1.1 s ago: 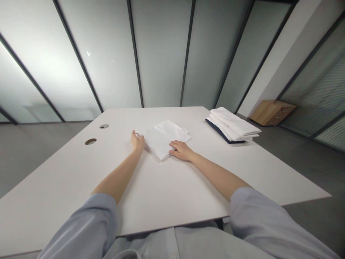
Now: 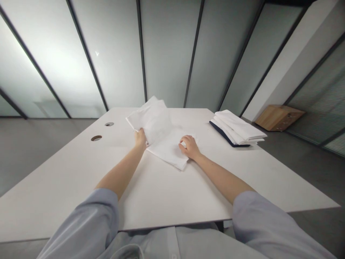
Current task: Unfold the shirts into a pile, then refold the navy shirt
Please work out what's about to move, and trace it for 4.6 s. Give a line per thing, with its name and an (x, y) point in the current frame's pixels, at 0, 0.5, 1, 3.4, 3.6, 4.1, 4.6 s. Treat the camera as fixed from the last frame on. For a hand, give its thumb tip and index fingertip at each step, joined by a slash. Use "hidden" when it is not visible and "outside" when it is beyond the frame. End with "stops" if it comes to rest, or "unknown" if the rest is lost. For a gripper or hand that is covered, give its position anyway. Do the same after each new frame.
white shirt: (161, 134) (166, 144) (166, 145) (165, 146) (161, 144) (111, 138) (102, 140)
left hand: (143, 129)/(143, 127) (160, 143)/(154, 139) (159, 145)/(153, 137) (166, 153)/(169, 142) (160, 149)/(160, 142) (111, 144)/(113, 137) (146, 140)/(150, 129)
right hand: (180, 145)/(179, 143) (179, 146)/(179, 146) (190, 142)/(189, 139) (166, 149)/(160, 147) (174, 145)/(170, 145) (191, 143)/(189, 143) (227, 126)/(225, 124)

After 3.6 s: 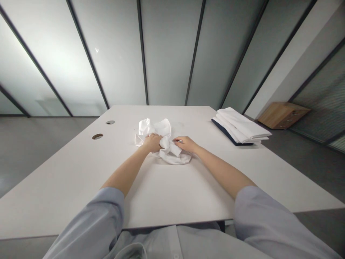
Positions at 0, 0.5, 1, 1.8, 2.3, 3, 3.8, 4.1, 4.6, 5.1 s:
white shirt: (163, 142) (112, 136) (103, 139) stops
white shirt: (241, 124) (241, 124) (241, 124) (239, 122) (209, 127) (178, 136) (179, 141) (180, 141) (170, 141) (175, 144)
left hand: (161, 147)/(161, 140) (113, 142)/(114, 135) (147, 138)/(151, 127) (167, 146)/(168, 142) (167, 145)/(167, 136) (169, 138)/(169, 140) (168, 152)/(172, 143) (167, 142)/(168, 142) (156, 137)/(153, 130) (167, 146)/(163, 138)
right hand: (176, 143)/(172, 143) (193, 140)/(190, 141) (230, 123)/(227, 121) (241, 134)/(246, 130) (205, 129)/(206, 126) (181, 140)/(181, 139) (194, 135)/(195, 134) (198, 132)/(197, 132) (183, 143)/(184, 142) (196, 137)/(195, 136)

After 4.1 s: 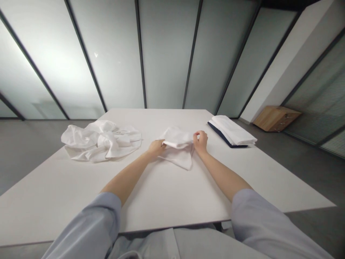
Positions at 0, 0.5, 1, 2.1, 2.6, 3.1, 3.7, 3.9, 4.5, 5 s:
white shirt: (177, 144) (167, 144) (172, 147) (176, 141) (178, 145) (174, 153) (131, 119) (111, 133) (103, 140) (103, 140)
left hand: (164, 145)/(165, 145) (154, 140)/(151, 133) (165, 149)/(161, 141) (154, 141)/(156, 142) (172, 153)/(168, 143) (167, 151)/(169, 146) (127, 115)/(127, 110) (107, 128)/(107, 121) (146, 137)/(147, 128) (157, 146)/(151, 142)
right hand: (194, 135)/(193, 135) (180, 146)/(181, 145) (193, 140)/(192, 139) (195, 141)/(195, 140) (190, 143)/(190, 140) (177, 143)/(178, 147) (196, 137)/(195, 140) (196, 138)/(194, 140) (198, 136)/(196, 138) (234, 141)/(237, 136)

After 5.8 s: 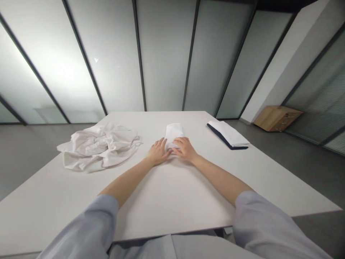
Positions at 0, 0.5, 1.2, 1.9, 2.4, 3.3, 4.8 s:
white shirt: (175, 137) (172, 142) (168, 140) (164, 139) (172, 147) (173, 149) (175, 157)
left hand: (170, 151)/(167, 140) (161, 141)/(162, 141) (161, 154)/(165, 145) (142, 136)/(134, 132) (164, 151)/(160, 143) (166, 150)/(161, 134) (171, 161)/(172, 144)
right hand: (173, 149)/(170, 145) (186, 140)/(184, 142) (181, 147)/(180, 146) (178, 149)/(178, 145) (194, 144)/(196, 140) (172, 150)/(173, 151) (172, 156)/(171, 155)

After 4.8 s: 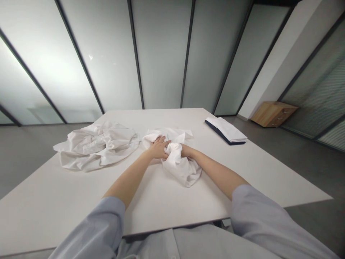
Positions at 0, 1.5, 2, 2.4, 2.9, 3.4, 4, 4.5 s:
white shirt: (174, 154) hidden (97, 141) stops
white shirt: (227, 129) (227, 129) (227, 129) (227, 129) (226, 128) (166, 136) (153, 136) (164, 139)
right hand: (171, 153)/(170, 152) (197, 137)/(195, 139) (197, 137)/(195, 139) (214, 133)/(215, 130) (230, 136)/(231, 136) (173, 142)/(174, 145) (182, 137)/(180, 142) (178, 141)/(177, 142)

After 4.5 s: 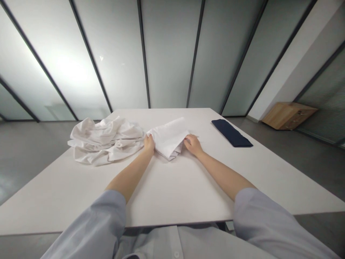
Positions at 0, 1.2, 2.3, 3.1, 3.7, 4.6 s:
white shirt: (170, 137) (168, 141) (172, 146) (184, 143) (178, 159) (114, 136)
right hand: (184, 140)/(182, 142) (186, 140)/(187, 143) (176, 146)/(175, 148) (202, 135)/(203, 137) (173, 141)/(169, 147) (195, 135)/(194, 138)

